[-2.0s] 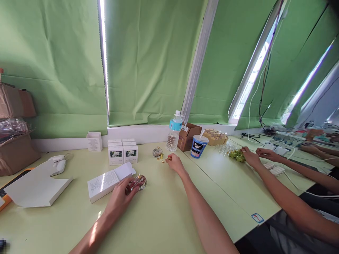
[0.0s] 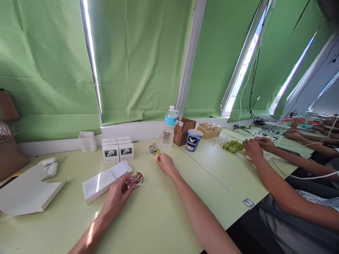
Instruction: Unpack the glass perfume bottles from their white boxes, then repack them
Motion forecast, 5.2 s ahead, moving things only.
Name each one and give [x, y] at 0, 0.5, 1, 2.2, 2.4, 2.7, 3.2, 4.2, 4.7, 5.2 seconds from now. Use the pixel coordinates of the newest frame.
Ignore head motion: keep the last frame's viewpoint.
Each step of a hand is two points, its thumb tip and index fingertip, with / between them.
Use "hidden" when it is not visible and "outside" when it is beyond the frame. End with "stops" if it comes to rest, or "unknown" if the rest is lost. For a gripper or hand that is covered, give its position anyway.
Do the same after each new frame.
round glass perfume bottle with red pattern: [136, 179] [135, 180] [135, 174] [158, 152] stops
white perfume box: [97, 186] [97, 186] [97, 186] [111, 180] [115, 182] [115, 181] [118, 182] [110, 193] stops
white folded cardboard insert: [120, 169] [120, 169] [120, 169] [120, 169] [131, 173] [134, 172] [147, 157] [90, 159] [31, 179] [31, 186]
left hand: [135, 184]/[134, 181] [135, 183]/[134, 181] [132, 182]/[130, 175] [119, 185]/[115, 167] [122, 188]/[120, 169] [122, 187]/[120, 168] [125, 187]/[119, 168] [86, 168]/[82, 158] [11, 195]/[8, 179] [20, 196]/[13, 183]
right hand: [157, 161]/[158, 158] [139, 175]/[140, 168] [138, 169]/[137, 169] [142, 168]/[143, 166] [140, 170]/[142, 171] [147, 161]/[148, 163] [155, 155]/[156, 159] [143, 161]/[139, 164] [136, 172]/[131, 176] [132, 177]/[130, 183]

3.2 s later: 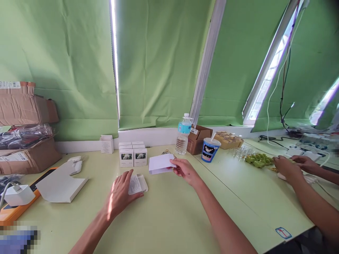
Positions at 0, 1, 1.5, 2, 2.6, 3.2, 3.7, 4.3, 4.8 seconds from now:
white perfume box: [133, 185] [127, 194] [127, 194] [127, 194] [125, 193] [108, 167] [105, 148] [108, 144] [106, 147]
white folded cardboard insert: [162, 164] [110, 160] [65, 173] [64, 179] [64, 182] stops
left hand: [140, 191]/[135, 171] [107, 168]/[104, 158] [52, 184]/[51, 170] [57, 186]/[54, 174] [125, 198]/[122, 174] [113, 175]/[101, 168] [106, 154]/[102, 153] [108, 150]/[99, 148] [127, 162]/[124, 152]
right hand: [169, 162]/[170, 166] [158, 167]/[153, 169] [151, 177]/[146, 181] [148, 182]/[144, 187] [138, 193]/[134, 197] [139, 199]/[133, 194] [138, 206]/[132, 208] [138, 208]/[136, 212] [137, 209]/[134, 211]

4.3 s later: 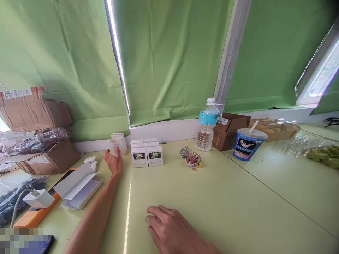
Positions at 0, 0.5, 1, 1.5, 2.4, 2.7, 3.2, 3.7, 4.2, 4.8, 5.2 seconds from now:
white perfume box: [139, 157] [139, 160] [139, 185] [148, 204] [150, 201] [150, 204] [147, 203] [148, 203] [150, 208] [151, 213] [151, 214]
left hand: [119, 150]/[110, 149] [139, 165]/[135, 153] [142, 194]/[137, 181] [158, 230]/[151, 192] [157, 219]/[147, 193] [159, 222]/[151, 194] [157, 221]/[150, 193] [158, 224]/[151, 193] [162, 239]/[156, 200] [165, 247]/[158, 203] [166, 247]/[158, 205]
right hand: [155, 227]/[152, 232] [154, 231]/[149, 233] [158, 209]/[153, 201] [156, 207]/[152, 197] [164, 203]/[161, 189] [161, 203]/[157, 203] [160, 210]/[165, 230] [157, 212]/[155, 214] [161, 220]/[159, 219] [159, 223]/[156, 222] [159, 221]/[158, 222]

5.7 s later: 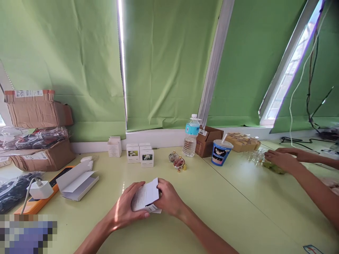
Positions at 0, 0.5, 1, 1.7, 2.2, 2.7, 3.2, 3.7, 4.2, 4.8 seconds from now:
white perfume box: [139, 200] [135, 204] [128, 205] [123, 202] [116, 199] [113, 197] stops
white folded cardboard insert: [151, 192] [150, 195] [149, 194] [147, 190] [141, 187] stops
round glass perfume bottle with green pattern: hidden [160, 196] [163, 190] [161, 184] [161, 183] [182, 175] [185, 170] stops
silver bottle cap: hidden hidden hidden [166, 182] [173, 174] [189, 168] hidden hidden hidden [191, 157]
left hand: [150, 215]/[147, 185] [147, 217]/[145, 189] [142, 218]/[141, 189] [137, 210]/[137, 186] [132, 201]/[130, 185] stops
right hand: [152, 200]/[149, 196] [156, 203]/[151, 198] [156, 199]/[154, 195] [160, 188]/[158, 187] [169, 178]/[171, 181] [187, 171]/[190, 173] [185, 163]/[188, 162] [184, 163]/[188, 161] unknown

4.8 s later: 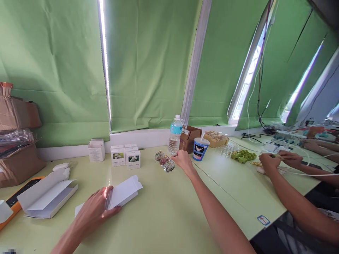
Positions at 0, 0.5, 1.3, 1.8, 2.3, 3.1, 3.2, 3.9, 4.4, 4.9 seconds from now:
white perfume box: [95, 206] [95, 205] [95, 205] [95, 205] [106, 210] [107, 215] stops
white folded cardboard insert: [126, 192] [126, 192] [126, 191] [126, 191] [137, 194] [137, 191] [132, 194] [80, 180] [71, 179] [54, 181]
silver bottle cap: [175, 155] [169, 172] [174, 171] stops
left hand: [118, 204]/[113, 191] [118, 204]/[113, 191] [118, 204]/[113, 189] [119, 205]/[114, 191] [128, 217]/[125, 193] [127, 199]/[131, 188] [124, 194]/[126, 182] [74, 180]/[74, 180] [65, 185]/[68, 177] [52, 189]/[54, 180]
right hand: [174, 159]/[176, 162] [172, 176]/[171, 175] [174, 171]/[178, 171] [176, 172]/[178, 171] [149, 188]/[153, 190] [158, 174]/[153, 179] [157, 173]/[151, 181] [157, 177]/[152, 181] [157, 175]/[152, 178] [155, 178]/[151, 180]

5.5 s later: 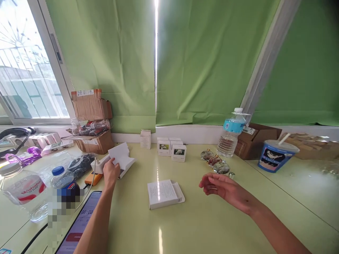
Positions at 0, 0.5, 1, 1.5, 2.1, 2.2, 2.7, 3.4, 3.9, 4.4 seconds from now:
white perfume box: [163, 193] [163, 193] [163, 193] [163, 193] [163, 193] [163, 193] [163, 193] [179, 187] [184, 181] [147, 148]
left hand: [118, 164]/[116, 158] [114, 172]/[113, 169] [114, 169]/[112, 163] [123, 159]/[120, 156] [126, 169]/[124, 173] [127, 168]/[125, 171] [157, 173]/[156, 169] [181, 205]/[179, 174] [181, 187]/[183, 178] [148, 152]/[145, 151]
right hand: [210, 178]/[204, 181] [209, 182]/[204, 188] [207, 186]/[202, 191] [207, 187]/[201, 192] [205, 189]/[200, 195] [204, 189]/[199, 194] [197, 199]/[187, 194] [190, 195]/[183, 192] [200, 187]/[190, 184] [197, 197]/[187, 192]

